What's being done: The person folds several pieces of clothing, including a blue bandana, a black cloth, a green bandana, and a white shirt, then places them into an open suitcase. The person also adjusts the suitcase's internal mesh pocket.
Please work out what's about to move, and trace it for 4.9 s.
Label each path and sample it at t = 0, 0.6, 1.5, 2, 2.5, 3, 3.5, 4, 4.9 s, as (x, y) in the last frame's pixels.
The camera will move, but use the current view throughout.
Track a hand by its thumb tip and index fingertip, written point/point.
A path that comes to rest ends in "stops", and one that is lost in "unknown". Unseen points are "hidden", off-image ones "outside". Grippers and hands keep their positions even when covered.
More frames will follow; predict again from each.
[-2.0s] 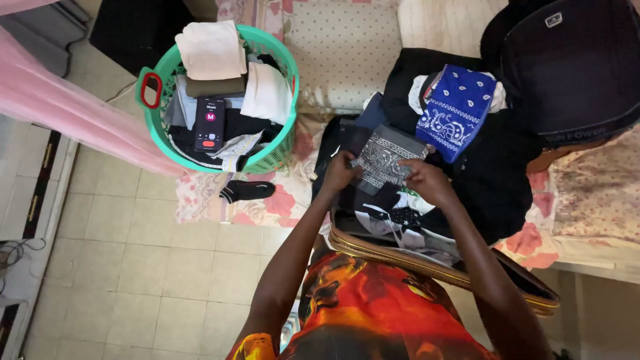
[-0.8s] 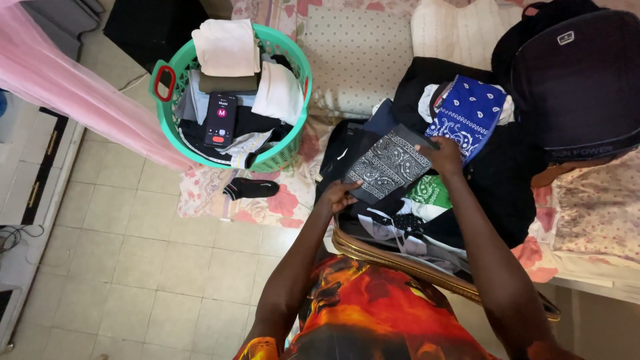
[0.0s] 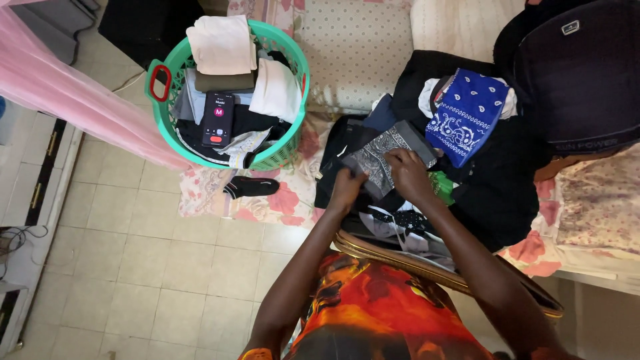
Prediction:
gray paisley bandana: (388, 157) (395, 159) (388, 155) (387, 171) hidden hidden hidden hidden hidden
blue paisley bandana: (466, 114) (466, 114) (459, 114) (468, 95) (394, 160) (409, 156) (384, 159) stops
left hand: (368, 173)/(363, 174) (366, 152)/(361, 154) (386, 152)/(385, 152) (384, 164)/(383, 161) (380, 158)/(384, 159) (373, 162)/(381, 163) (368, 160)/(381, 160) (368, 157)/(380, 156) (371, 156)/(379, 157)
right hand: (391, 165)/(384, 157) (415, 157)/(418, 156) (468, 113)/(477, 114) (476, 82)/(491, 86) (431, 154)/(430, 155) (448, 140)/(452, 136) (388, 177)/(379, 161) (394, 170)/(393, 162) (400, 151)/(410, 149)

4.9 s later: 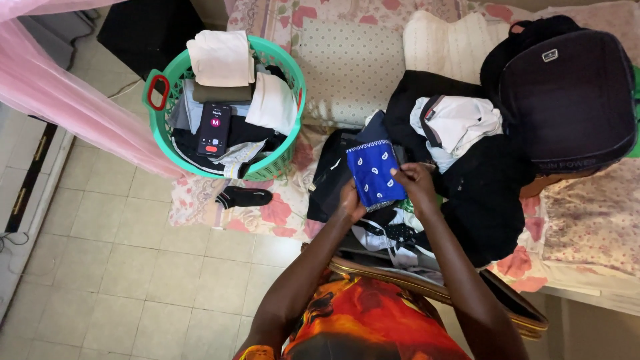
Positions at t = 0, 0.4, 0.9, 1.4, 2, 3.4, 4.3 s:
blue paisley bandana: (376, 174) (379, 176) (385, 177) (382, 174) (387, 162) (352, 53) (331, 58)
rolled charcoal garment: hidden hidden hidden hidden hidden (380, 181) (396, 182)
left hand: (365, 172)/(373, 173) (350, 159)/(374, 161) (387, 167)/(383, 172) (383, 161)/(377, 165) (379, 163)/(377, 159) (344, 67)/(345, 71) (381, 223)/(394, 192)
right hand: (393, 168)/(402, 166) (392, 175)/(400, 170) (394, 170)/(405, 154) (409, 166)/(406, 144) (410, 157)/(415, 144) (467, 216)/(461, 208) (428, 205)/(432, 183)

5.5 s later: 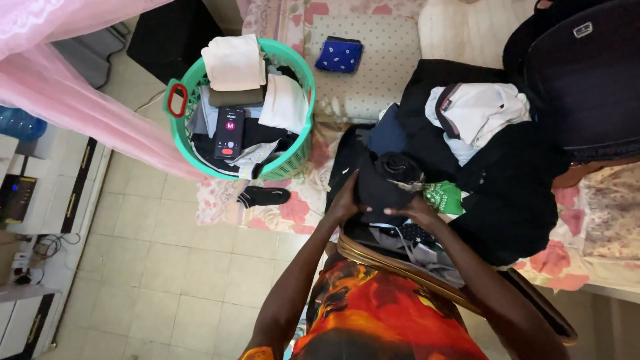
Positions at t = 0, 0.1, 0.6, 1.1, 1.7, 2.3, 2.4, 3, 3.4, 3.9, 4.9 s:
rolled charcoal garment: (386, 186) (388, 184) (379, 174) (367, 176) (379, 135) (413, 41) stops
plain black garment: (510, 190) (510, 190) (510, 190) (510, 190) (510, 190) (510, 190) (510, 190) (516, 193) (512, 187) (553, 184) (478, 46)
left hand: (372, 211)/(358, 168) (375, 214)/(360, 170) (363, 214)/(351, 150) (353, 170)/(347, 170) (310, 171)/(322, 159) (350, 213)/(353, 211) (355, 215)/(357, 214) (355, 204)/(358, 205) (347, 206)/(351, 209) (369, 203)/(361, 182) (319, 199)/(326, 200)
right hand: (387, 211)/(391, 186) (383, 201)/(390, 181) (397, 183)/(408, 164) (389, 211)/(392, 182) (397, 162)/(394, 150) (466, 128)/(470, 123) (485, 148)/(492, 142) (494, 160)/(520, 130) (522, 164)/(529, 151) (411, 249)/(399, 202) (415, 125)/(428, 108)

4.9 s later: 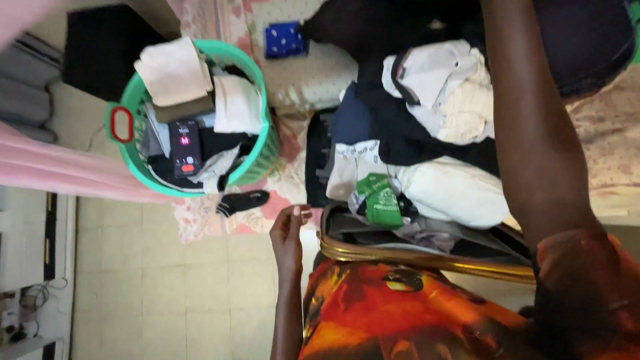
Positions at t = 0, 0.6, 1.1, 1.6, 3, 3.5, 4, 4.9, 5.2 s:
green paisley bandana: (379, 199) (376, 194) (364, 178) (369, 185) (300, 48) stops
small cream cloth: (466, 108) (466, 108) (466, 108) (466, 108) (466, 108) (463, 115) (465, 130) (510, 123) (456, 148)
left hand: (296, 208)/(304, 206) (311, 191)/(319, 190) (363, 179)/(351, 161) (358, 175)/(346, 152) (312, 111)/(312, 112) (280, 227)/(281, 228) (293, 208)/(297, 210) (330, 188)/(329, 175) (433, 195)/(396, 137)
right hand: (379, 110)/(389, 90) (382, 183)/(375, 165) (374, 183)/(373, 148) (374, 170)/(370, 158) (440, 206)/(443, 177) (464, 122)/(469, 84) (467, 141)/(476, 110) (488, 129)/(550, 100) (454, 143)/(484, 115)

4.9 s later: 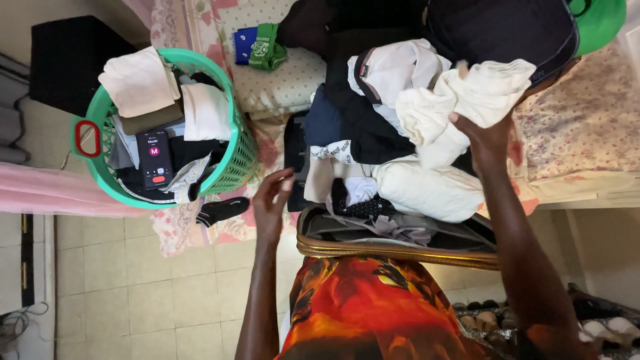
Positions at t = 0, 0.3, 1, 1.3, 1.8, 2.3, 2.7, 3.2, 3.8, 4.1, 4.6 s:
small cream cloth: (462, 108) (404, 134) (374, 171) (332, 189) (311, 200) (334, 179) outside (352, 13) stops
large rolled cream garment: (428, 189) (428, 189) (428, 189) (428, 189) (428, 189) (428, 189) (428, 189) (428, 189) (406, 184) (414, 185) (431, 191)
left hand: (290, 182)/(289, 169) (383, 180)/(348, 126) (358, 181)/(352, 151) (351, 191)/(333, 160) (289, 184)/(298, 165) (321, 184)/(317, 159) (263, 213)/(259, 199) (247, 224)/(250, 218) (322, 187)/(327, 181) (328, 187)/(332, 183) (305, 216)/(314, 215)
right hand: (443, 116)/(498, 84) (404, 129)/(433, 101) (366, 158)/(377, 131) (345, 160)/(329, 155) (347, 215)/(339, 207) (331, 192)/(332, 175) outside (360, 56)/(367, 45) (424, 203)/(433, 182) (434, 220)/(449, 177) (422, 201)/(430, 179)

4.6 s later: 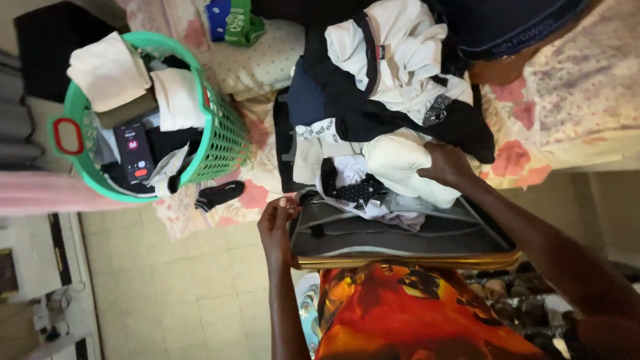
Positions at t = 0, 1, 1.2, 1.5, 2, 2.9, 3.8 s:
large rolled cream garment: (410, 168) outside outside outside outside stops
white garment with dark waistband: (385, 45) (385, 45) (385, 45) (385, 45) (385, 45) (373, 46) outside
left hand: (281, 201)/(292, 199) (256, 197)/(259, 190) (270, 198)/(272, 187) (291, 213)/(290, 199) (269, 206)/(272, 194) (302, 181)/(304, 173) (301, 189)/(300, 181)
right hand: (416, 174)/(424, 150) outside outside outside (377, 111)/(385, 50) (415, 49)/(419, 32) outside

